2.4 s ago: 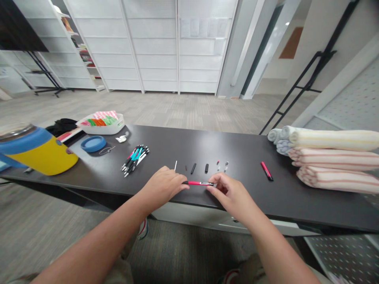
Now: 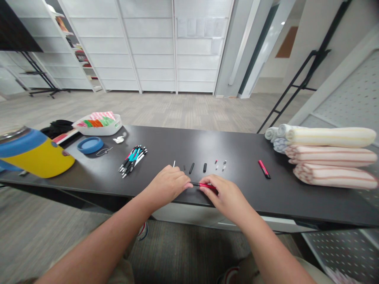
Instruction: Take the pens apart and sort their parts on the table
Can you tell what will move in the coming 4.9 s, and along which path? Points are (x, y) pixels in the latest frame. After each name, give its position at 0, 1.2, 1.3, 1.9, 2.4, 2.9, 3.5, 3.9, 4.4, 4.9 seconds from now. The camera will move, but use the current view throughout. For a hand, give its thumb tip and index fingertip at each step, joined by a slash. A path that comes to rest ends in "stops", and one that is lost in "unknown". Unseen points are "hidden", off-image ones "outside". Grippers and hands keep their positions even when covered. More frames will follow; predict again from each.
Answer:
white ink refill: hidden (196, 180) (196, 179) (195, 181) (196, 180) (196, 178) (196, 178) (196, 180) (181, 167) (171, 170)
thin black pen tube: (195, 184) (182, 175) (180, 173) (181, 175) (183, 175) (181, 160) (181, 161) (186, 172) (162, 167) (167, 171)
left hand: (192, 187)/(185, 186) (177, 176)/(177, 175) (174, 175)/(175, 173) (185, 182)/(182, 178) (184, 178)/(184, 178) (180, 168)/(178, 166) (177, 167)/(179, 167) (193, 183)/(189, 178) (169, 171)/(163, 175) (166, 176)/(162, 179)

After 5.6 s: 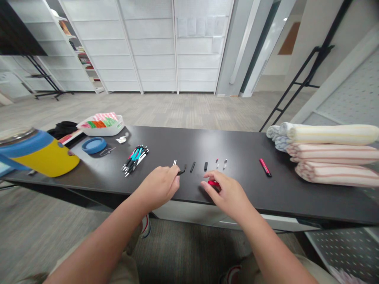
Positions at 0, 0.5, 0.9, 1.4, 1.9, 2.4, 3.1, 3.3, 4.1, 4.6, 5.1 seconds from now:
red pen barrel with clip: (214, 185) (216, 185) (215, 183) (215, 176) (216, 178) (219, 181) stops
thin black pen tube: (181, 172) (201, 180) (199, 179) (201, 178) (201, 180) (200, 184) hidden hidden (202, 188) (204, 187) (206, 184)
left hand: (178, 177)/(177, 178) (198, 186)/(198, 179) (196, 182)/(198, 178) (196, 183)/(196, 179) (196, 183)/(197, 179) (193, 188)/(194, 184) (197, 194)/(193, 193) (196, 193)/(192, 193) (193, 191)/(189, 191) (195, 190)/(190, 191) (196, 185)/(195, 187)
right hand: (204, 184)/(204, 179) (204, 184)/(202, 181) (205, 183)/(205, 183) (212, 176)/(210, 177) (210, 186)/(201, 179) (204, 189)/(204, 187) (202, 193)/(205, 193) (202, 194)/(205, 192) (203, 193)/(201, 187) (204, 191)/(203, 187) (206, 188)/(205, 185)

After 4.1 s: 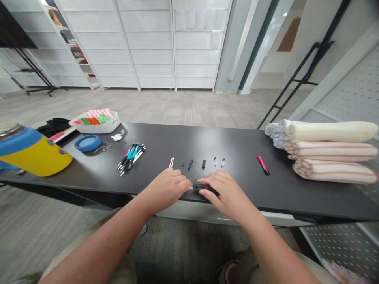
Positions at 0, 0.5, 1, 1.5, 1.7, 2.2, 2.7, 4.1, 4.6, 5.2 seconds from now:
thin black pen tube: (199, 186) (202, 186) (204, 182) (204, 181) (205, 179) (206, 174) (198, 168) hidden hidden hidden
black rubber pen grip: hidden hidden hidden hidden hidden (187, 182) hidden (188, 169) (190, 172) (189, 172)
silver pen tip: hidden hidden hidden hidden hidden (203, 181) (206, 175) (231, 158) (226, 159) hidden
left hand: (190, 189)/(186, 190) (192, 189)/(187, 190) (194, 183)/(193, 185) (194, 182)/(193, 184) (191, 179)/(191, 179) (202, 184)/(205, 182) (202, 177)/(204, 176) (190, 175)/(191, 160) (192, 177)/(195, 165) (192, 177)/(195, 167)
right hand: (200, 192)/(199, 185) (202, 189)/(200, 186) (204, 187)/(202, 184) (204, 185)/(202, 183) (206, 183)/(204, 181) (209, 179)/(210, 178) (205, 180)/(203, 171) (232, 160)/(232, 160) (229, 161)/(228, 161) (229, 164)/(228, 161)

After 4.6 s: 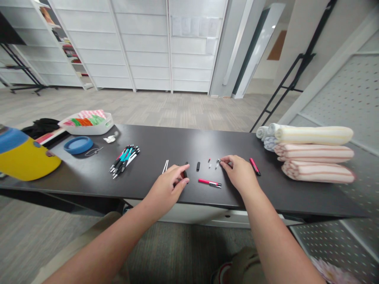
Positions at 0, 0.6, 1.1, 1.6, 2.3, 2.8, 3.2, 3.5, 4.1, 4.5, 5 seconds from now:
thin black pen tube: hidden hidden hidden (191, 180) hidden hidden (184, 202) (184, 201) (182, 203) (180, 202) (187, 189)
black rubber pen grip: (184, 174) (183, 175) (184, 175) (185, 178) (185, 197) (182, 199) (178, 199) hidden hidden hidden (162, 177)
left hand: (187, 180)/(190, 167) (187, 179)/(190, 169) (188, 179)/(191, 170) (191, 183)/(190, 178) (185, 202)/(179, 201) (184, 205)/(181, 203) (181, 205)/(178, 205) (181, 200)/(178, 203) (181, 209)/(173, 209) (170, 203)/(155, 214) (164, 180)/(162, 190)
right hand: (223, 163)/(221, 163) (223, 166)/(221, 163) (216, 167)/(215, 168) (198, 187)/(199, 181) (188, 201)/(193, 209) (188, 204)/(195, 212) (188, 205)/(195, 211) (188, 203)/(193, 208) (186, 206)/(193, 212) (189, 205)/(197, 213) (192, 195)/(197, 204)

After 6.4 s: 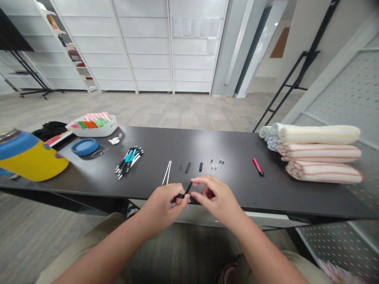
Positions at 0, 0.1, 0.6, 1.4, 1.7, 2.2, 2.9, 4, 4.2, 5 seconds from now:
thin black pen tube: (189, 187) (189, 186) (189, 185) (190, 167) (190, 167) (189, 167) (188, 166) stops
black rubber pen grip: (179, 196) (179, 195) (177, 189) (182, 176) (184, 174) (172, 163) (178, 164) (183, 165) (183, 166) (192, 174)
left hand: (186, 197)/(180, 205) (186, 196)/(179, 204) (183, 192)/(183, 194) (180, 179)/(183, 176) (180, 178)/(185, 174) (169, 166)/(173, 166) (176, 167)/(181, 165) (183, 170)/(182, 170) (183, 169)/(184, 173) (191, 179)/(194, 168)
right hand: (194, 194)/(191, 183) (193, 194)/(191, 183) (195, 188)/(194, 185) (196, 163)/(194, 160) (194, 168)/(190, 168) (196, 167)/(193, 169) (192, 168)/(187, 167) (193, 167)/(190, 169) (206, 163)/(203, 163) (200, 175)/(197, 176)

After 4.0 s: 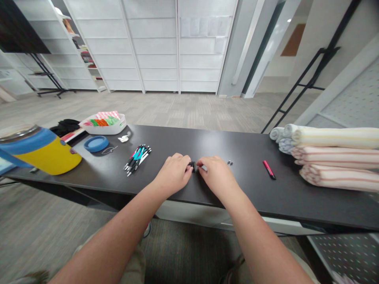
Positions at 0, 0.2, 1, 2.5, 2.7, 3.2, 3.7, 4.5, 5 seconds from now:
black rubber pen grip: (191, 164) (191, 165) (201, 174) (197, 166) (197, 166) (197, 166) (197, 165) (206, 168) (206, 168)
black rubber pen grip: (209, 167) (209, 167) (209, 167) (207, 167) (204, 166) (200, 165) (200, 165) (209, 168) (209, 168)
left hand: (191, 169)/(190, 170) (191, 168)/(192, 172) (199, 179)/(202, 168) (189, 177)/(191, 172) stops
right hand: (200, 167)/(198, 169) (215, 163)/(211, 163) (209, 175)/(206, 176) (209, 172)/(206, 165) (206, 172)/(202, 163) (202, 170)/(197, 160) (199, 171)/(195, 159) (211, 171)/(204, 162) (218, 164)/(213, 157)

